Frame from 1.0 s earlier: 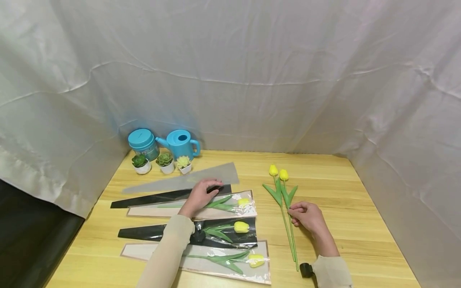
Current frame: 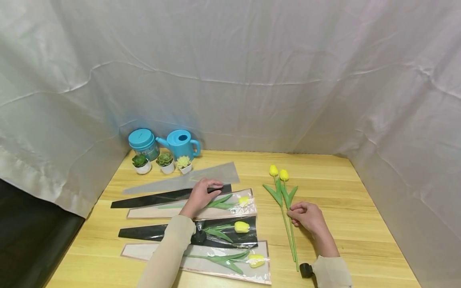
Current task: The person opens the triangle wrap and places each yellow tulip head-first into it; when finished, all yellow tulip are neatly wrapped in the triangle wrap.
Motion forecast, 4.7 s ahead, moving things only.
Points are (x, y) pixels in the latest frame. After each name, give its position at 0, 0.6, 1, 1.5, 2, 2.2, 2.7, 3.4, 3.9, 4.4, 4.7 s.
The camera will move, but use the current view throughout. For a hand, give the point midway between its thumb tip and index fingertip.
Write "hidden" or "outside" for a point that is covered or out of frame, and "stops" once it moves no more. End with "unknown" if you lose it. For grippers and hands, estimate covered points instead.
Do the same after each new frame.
black triangular flower wrap: (174, 195) (177, 197) (178, 201) (178, 201) (180, 201) (179, 200) (180, 200) (189, 201) stops
left hand: (224, 188) (228, 191) (230, 188) (229, 189) (233, 189) (233, 189) (232, 190) (237, 189) (235, 186) (233, 184) (232, 184)

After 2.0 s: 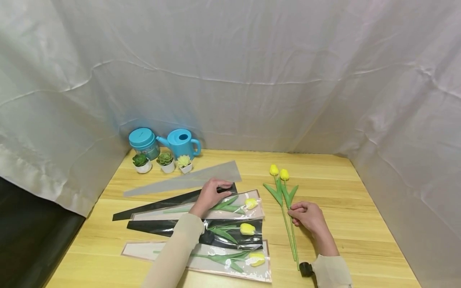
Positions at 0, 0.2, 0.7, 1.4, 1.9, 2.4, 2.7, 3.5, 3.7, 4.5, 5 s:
black triangular flower wrap: (180, 200) (180, 200) (181, 200) (190, 200) stops
yellow tulip: (291, 214) (291, 214) (291, 214) (291, 214) (291, 214) (291, 214) (291, 214) (290, 215) (290, 214) (295, 203) (294, 196)
right hand: (290, 212) (290, 212) (291, 212) (291, 212) (291, 212) (291, 212) (291, 212) (291, 215) (291, 215) (297, 201) (297, 191)

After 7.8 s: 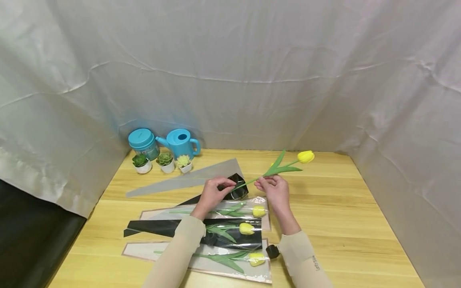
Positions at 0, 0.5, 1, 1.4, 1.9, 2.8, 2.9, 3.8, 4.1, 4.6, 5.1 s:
yellow tulip: (257, 179) (247, 183) (244, 185) (244, 190) (244, 190) (245, 190) (244, 189) (234, 191) (232, 191) (228, 192) (222, 192)
left hand: (237, 186) (239, 186) (241, 186) (241, 187) (240, 188) (241, 188) (241, 188) (244, 187) (244, 187) (246, 186) (248, 186)
right hand: (261, 178) (251, 182) (249, 186) (260, 183) (283, 176) (280, 187) (280, 186) (268, 185) (266, 185) (260, 184) (252, 186)

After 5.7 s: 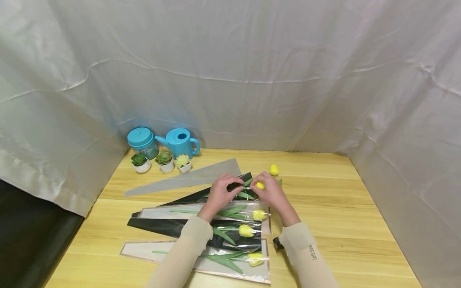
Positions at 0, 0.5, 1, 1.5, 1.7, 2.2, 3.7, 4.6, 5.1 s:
yellow tulip: (221, 193) (222, 193) (224, 191) (222, 192) (220, 193) (216, 193) (212, 194) (210, 193) (208, 195)
right hand: (252, 187) (253, 182) (260, 181) (259, 182) (258, 183) (255, 186) (253, 187) stops

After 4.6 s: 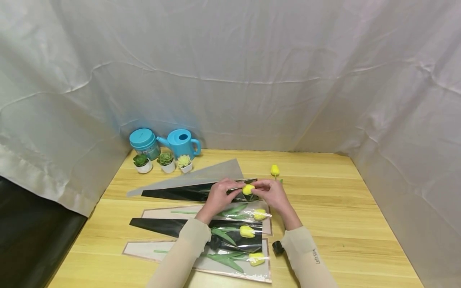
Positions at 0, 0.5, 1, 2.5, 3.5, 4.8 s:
black triangular flower wrap: (202, 193) (200, 196) (198, 197) (194, 198) stops
left hand: (245, 188) (244, 189) (242, 190) (232, 180) (227, 175) (235, 176)
right hand: (252, 188) (251, 188) (263, 185) (282, 206) (282, 208) (282, 210)

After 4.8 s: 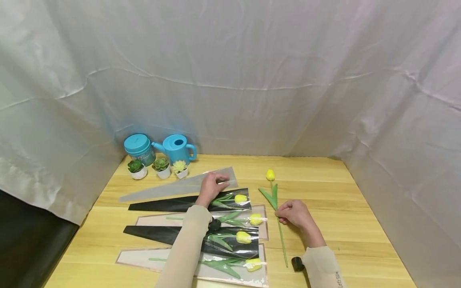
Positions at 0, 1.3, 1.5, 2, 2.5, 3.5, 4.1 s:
yellow tulip: (277, 215) (277, 215) (276, 215) (278, 203) (276, 199) (282, 172) (280, 169)
right hand: (278, 214) (278, 216) (278, 215) (280, 204) (278, 197) (284, 171) (281, 168)

